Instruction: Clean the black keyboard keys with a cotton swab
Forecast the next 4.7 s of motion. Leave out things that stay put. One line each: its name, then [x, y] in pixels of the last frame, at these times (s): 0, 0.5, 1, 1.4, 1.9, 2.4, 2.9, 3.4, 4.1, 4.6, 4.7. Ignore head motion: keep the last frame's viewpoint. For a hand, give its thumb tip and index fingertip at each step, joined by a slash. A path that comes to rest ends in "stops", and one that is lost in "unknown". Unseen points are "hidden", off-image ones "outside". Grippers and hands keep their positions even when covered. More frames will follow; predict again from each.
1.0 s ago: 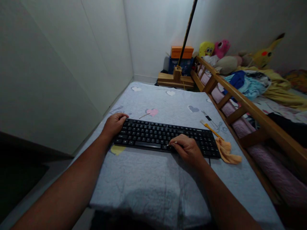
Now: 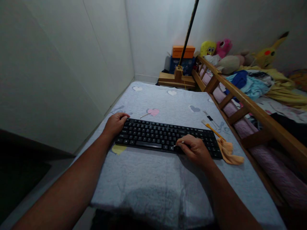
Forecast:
white cotton swab: [179, 144] [178, 147] [178, 148] [177, 148] [178, 148] [177, 148] [173, 149] [173, 147] [172, 143] [168, 143] [167, 143]
right hand: [179, 143]/[176, 147] [178, 146]/[176, 151] [178, 146]/[175, 151] [178, 146]/[175, 151] [179, 146]/[176, 152] [178, 147]/[175, 151] [174, 147]/[171, 152] [173, 145]/[170, 151] [173, 143]/[169, 146] [168, 142]/[164, 146] [167, 142]/[164, 146]

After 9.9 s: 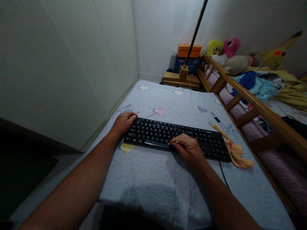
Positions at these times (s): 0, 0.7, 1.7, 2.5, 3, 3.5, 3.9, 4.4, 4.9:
white cotton swab: [173, 143] [168, 142] [171, 143] [172, 147] [167, 147] [160, 146] [152, 144] [147, 143] [147, 143]
right hand: [173, 142]/[170, 146] [168, 142]/[164, 145] [172, 142]/[168, 145] [173, 146]/[169, 150] [167, 146]/[164, 150] [159, 145]/[156, 150] [151, 144]/[149, 147] [147, 144]/[144, 147] [146, 143]/[143, 145]

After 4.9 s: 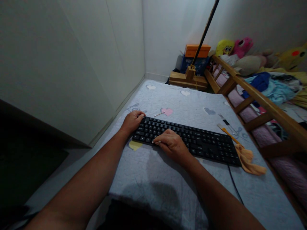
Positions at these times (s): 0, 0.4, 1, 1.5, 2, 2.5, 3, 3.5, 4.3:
white cotton swab: [156, 142] [158, 139] [162, 139] [169, 140] [175, 140] [180, 141] [178, 139] [168, 137] [158, 137]
right hand: [156, 142]/[153, 144] [157, 139]/[153, 140] [161, 138]/[158, 141] [169, 138]/[166, 142] [176, 139]/[173, 143] [180, 139]/[177, 144] [177, 139]/[175, 144] [168, 137]/[166, 141] [157, 136]/[154, 139]

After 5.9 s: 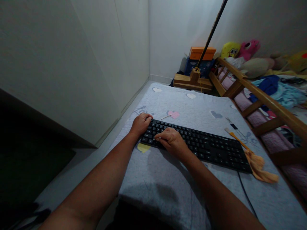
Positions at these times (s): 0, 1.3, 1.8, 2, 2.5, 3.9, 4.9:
white cotton swab: [157, 138] [161, 142] [162, 141] [162, 141] [161, 143] [157, 144] [155, 138]
right hand: [156, 139]/[152, 140] [161, 142]/[158, 144] [162, 140]/[159, 142] [162, 141]/[159, 142] [160, 143]/[157, 145] [158, 143]/[154, 145] [156, 138]/[151, 139]

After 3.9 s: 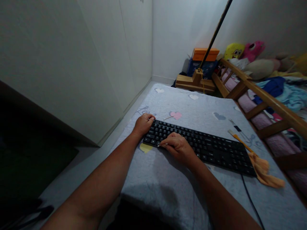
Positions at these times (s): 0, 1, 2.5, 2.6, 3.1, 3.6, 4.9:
white cotton swab: [162, 146] [160, 140] [153, 136] [153, 136] [158, 137] stops
right hand: [163, 145]/[158, 147] [161, 140]/[156, 141] [153, 137]/[149, 138] [153, 137]/[149, 138] [158, 137]/[154, 140] [158, 137]/[154, 139] [155, 138]/[152, 141]

